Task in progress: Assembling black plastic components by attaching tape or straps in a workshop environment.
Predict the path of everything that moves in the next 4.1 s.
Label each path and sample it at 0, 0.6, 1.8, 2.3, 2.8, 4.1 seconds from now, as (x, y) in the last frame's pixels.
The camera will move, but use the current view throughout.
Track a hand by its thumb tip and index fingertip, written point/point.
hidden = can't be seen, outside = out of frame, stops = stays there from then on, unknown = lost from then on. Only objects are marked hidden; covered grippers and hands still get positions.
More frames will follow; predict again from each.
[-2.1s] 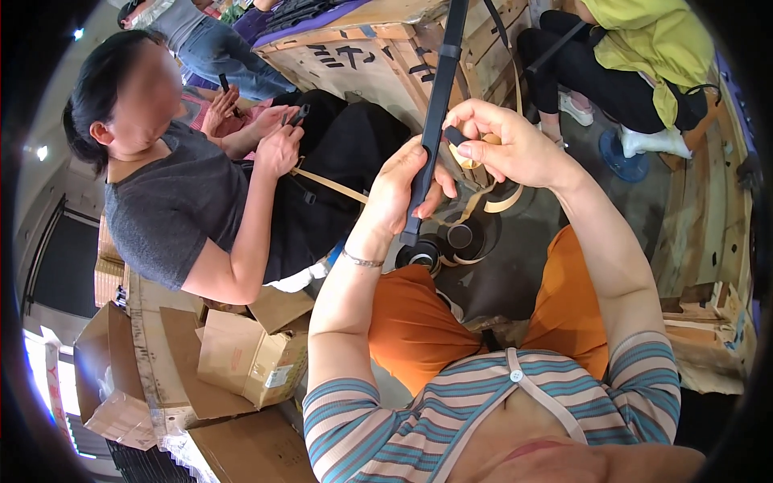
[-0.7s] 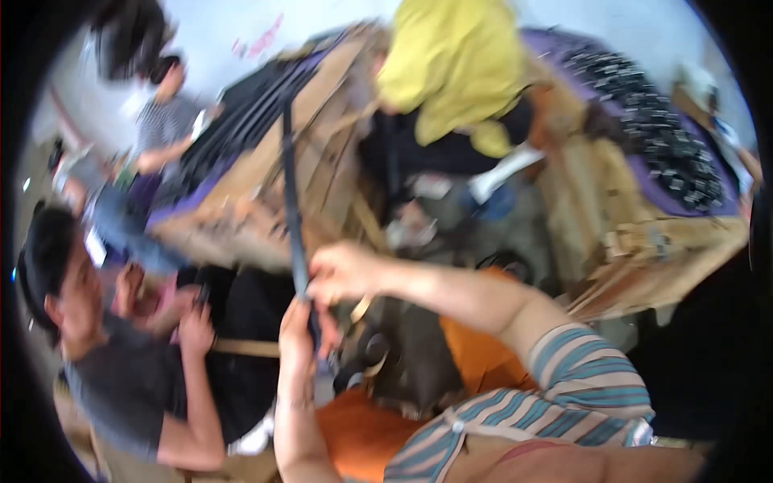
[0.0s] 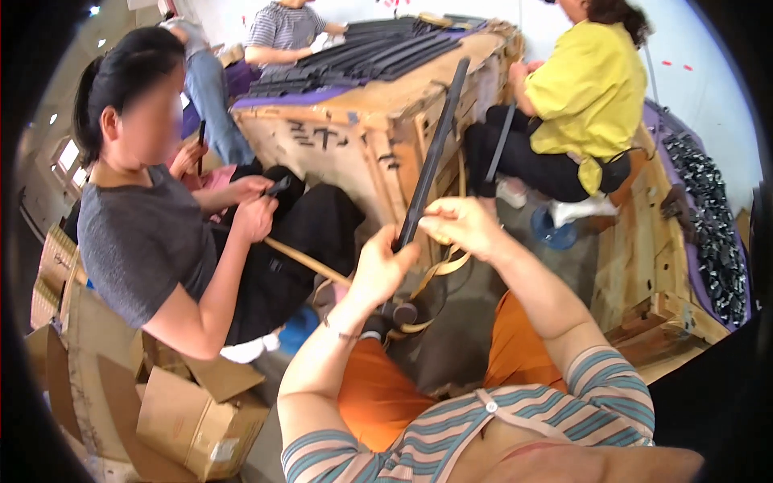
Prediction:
long black plastic strip: (428, 171) (390, 173) (368, 180) (376, 199) (400, 207) (387, 177)
black tape with tan backing: (442, 239) (429, 220) (422, 233) (421, 238) (416, 255) (429, 245)
left hand: (414, 247)/(408, 249) (379, 225)/(397, 230) (350, 233)/(357, 262) (365, 240)/(377, 274) (398, 258)/(398, 278) (399, 246)/(402, 238)
right hand: (423, 224)/(424, 228) (438, 228)/(439, 242) (441, 239)/(441, 254) (439, 247)/(442, 262) (406, 246)/(400, 247) (417, 248)/(422, 248)

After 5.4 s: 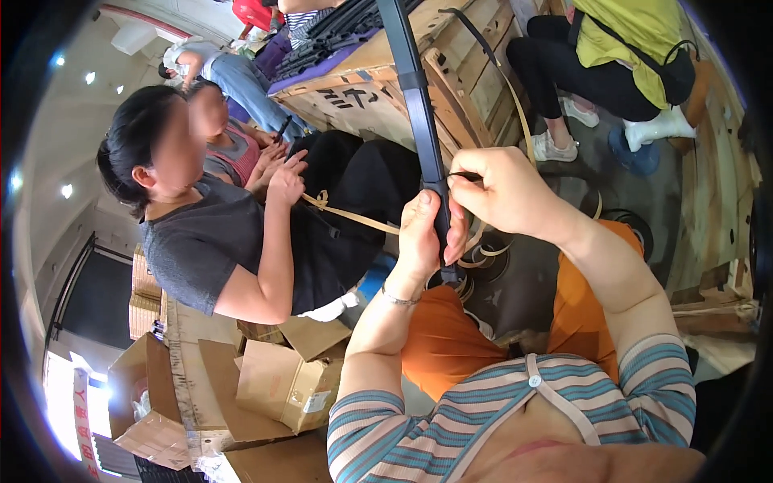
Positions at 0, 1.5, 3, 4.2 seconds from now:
long black plastic strip: (425, 133) (489, 93) (358, 26) (355, 32)
black tape with tan backing: (465, 178) (494, 197) (501, 129) (501, 175)
left hand: (417, 189)/(454, 214) (485, 195)/(477, 205) (384, 24)/(383, 32) (474, 243)/(475, 234)
right hand: (455, 180)/(464, 185) (467, 151)/(471, 134) (486, 125)/(493, 121) (508, 166)/(503, 155)

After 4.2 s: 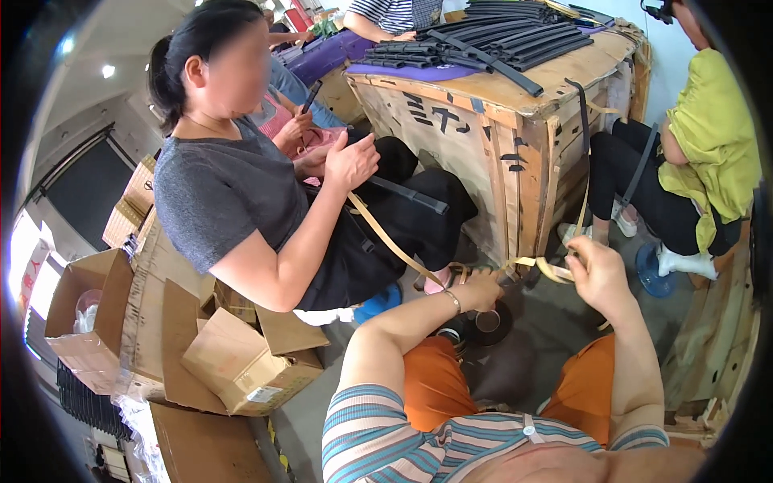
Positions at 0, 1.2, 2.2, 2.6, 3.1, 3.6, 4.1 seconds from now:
black tape with tan backing: (563, 263) (560, 283) (557, 282) (563, 274) (554, 274) stops
left hand: (492, 308)/(495, 299) (546, 284)/(554, 271) (501, 379)/(523, 360) (422, 479)/(454, 479) (382, 418)/(390, 430) (481, 381)/(461, 423) (375, 297)/(427, 318)
right hand: (573, 258)/(573, 246) (552, 296)/(549, 286) (552, 277)/(550, 266) (565, 272)/(571, 268) (557, 272)/(566, 271) (552, 273)/(558, 274) (551, 271)/(555, 273)

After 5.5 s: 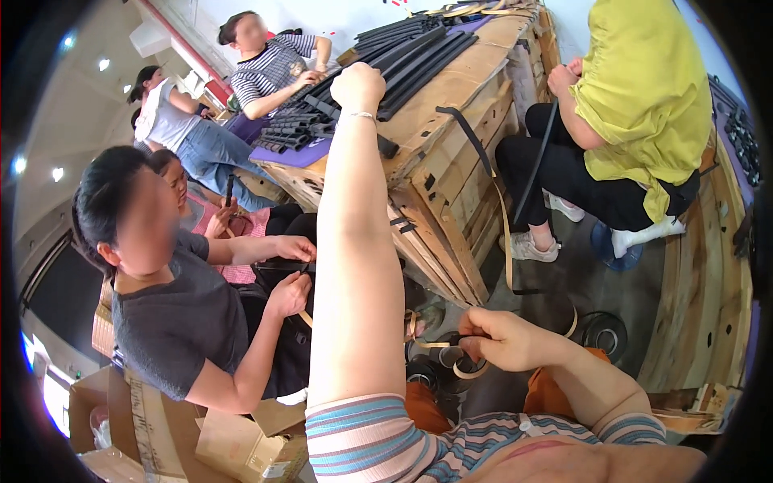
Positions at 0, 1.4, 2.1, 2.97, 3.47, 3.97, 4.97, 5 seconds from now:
long black plastic strip: (389, 63) (368, 256) (433, 282) (421, 307) (417, 315) (420, 314) (416, 323) (420, 313)
black tape with tan backing: (464, 342) (476, 315) (453, 327) (483, 301) (466, 310) (463, 312) (455, 323) (460, 314)
left hand: (377, 71)/(360, 78) (376, 340)/(406, 342) (445, 326)/(443, 321) (415, 325)/(417, 341) (411, 331)/(409, 350) stops
right hand: (463, 346)/(466, 341) (469, 301)/(472, 304) (456, 326)/(456, 324) (485, 292)/(484, 303) (459, 294)/(464, 306) (454, 299)/(462, 308) (444, 296)/(457, 307) (445, 297)/(457, 306)

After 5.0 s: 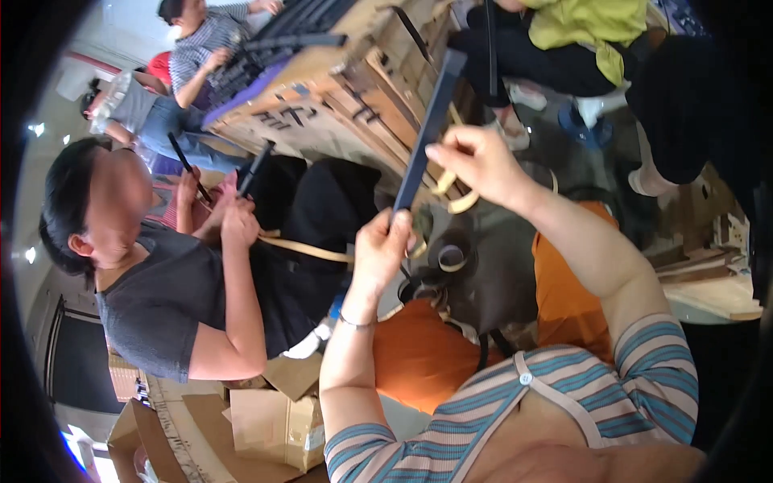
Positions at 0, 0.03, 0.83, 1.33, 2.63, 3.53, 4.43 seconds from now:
long black plastic strip: (407, 191) (408, 179) (400, 183) (399, 183) (350, 185) (358, 192) (390, 193)
black tape with tan backing: (447, 171) (449, 161) (442, 160) (438, 163) (417, 159) (417, 162) (431, 169)
left hand: (404, 207)/(409, 232) (405, 205)/(410, 230) (403, 202)/(399, 209) (384, 203)/(401, 219) (341, 212)/(364, 216) (338, 219)/(369, 227) (378, 201)/(395, 217)
right hand: (427, 144)/(444, 156) (429, 146)/(444, 156) (427, 147)/(439, 156) (427, 148)/(435, 162) (428, 162)/(431, 171) (426, 164)/(427, 170) (419, 156)/(415, 163)

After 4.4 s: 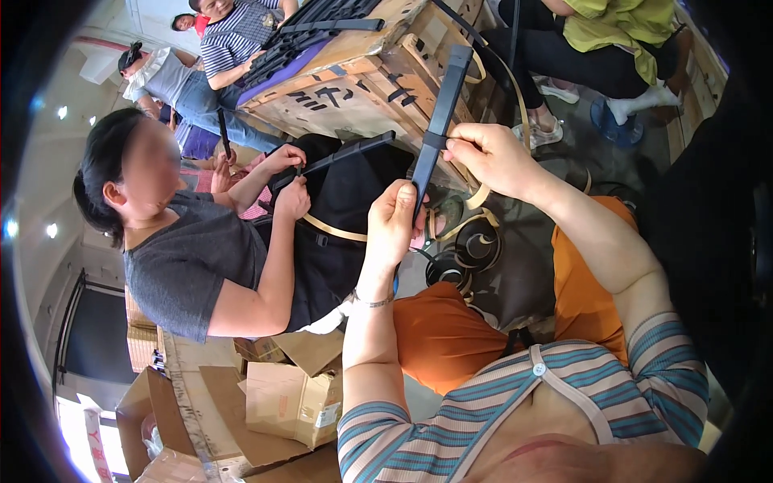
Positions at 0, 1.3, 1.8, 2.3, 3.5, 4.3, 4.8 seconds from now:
long black plastic strip: (422, 176) (398, 159) (423, 141) (435, 186) (404, 192) (407, 181) (409, 181)
black tape with tan backing: (461, 155) (411, 105) (445, 98) (472, 101) (425, 177) (431, 179) (432, 180)
left hand: (409, 182)/(424, 200) (385, 159)/(405, 186) (413, 143)/(436, 160) (428, 223)/(445, 236) (399, 205)/(424, 222) stops
right hand: (450, 142)/(446, 148) (395, 122)/(394, 119) (426, 105)/(429, 112) (444, 101)/(458, 118) (421, 181)/(431, 184) stops

